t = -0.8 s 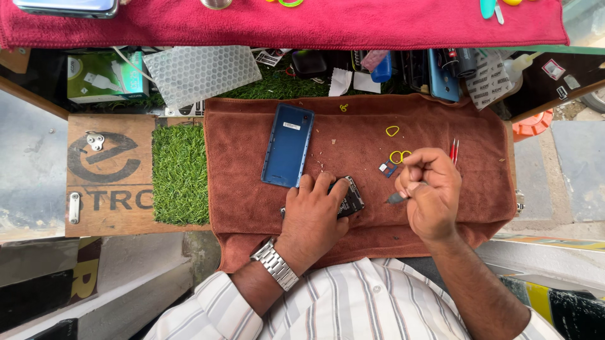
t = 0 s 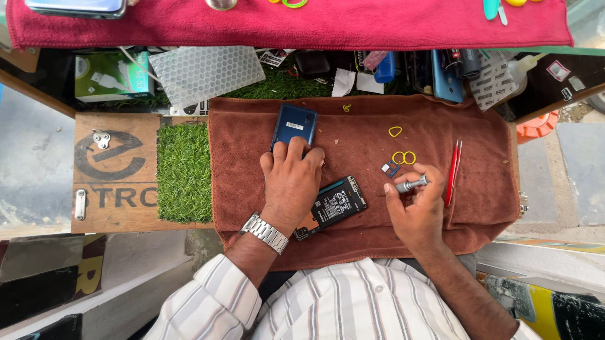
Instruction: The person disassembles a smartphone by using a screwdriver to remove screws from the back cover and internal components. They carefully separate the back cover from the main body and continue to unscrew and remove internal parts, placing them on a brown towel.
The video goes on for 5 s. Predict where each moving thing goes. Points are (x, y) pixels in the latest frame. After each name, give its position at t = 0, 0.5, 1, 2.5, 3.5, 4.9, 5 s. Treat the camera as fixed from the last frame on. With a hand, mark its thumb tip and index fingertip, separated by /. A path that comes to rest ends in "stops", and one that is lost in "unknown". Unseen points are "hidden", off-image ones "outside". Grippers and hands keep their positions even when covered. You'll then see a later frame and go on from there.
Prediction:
silver precision screwdriver: (408, 186) (385, 166) (380, 167) (380, 177) (364, 175) (366, 171) (361, 174)
left hand: (318, 165)/(319, 158) (337, 179)/(338, 173) (338, 184)/(338, 179) (349, 199)/(350, 177) (320, 172)/(320, 163) (315, 171)/(321, 161) (315, 170)/(320, 159)
right hand: (387, 187)/(414, 166) (370, 172)/(396, 143) (369, 173)/(390, 146) (372, 180)/(387, 170) (368, 169)/(365, 152) (361, 175)/(359, 153) (361, 175)/(356, 156)

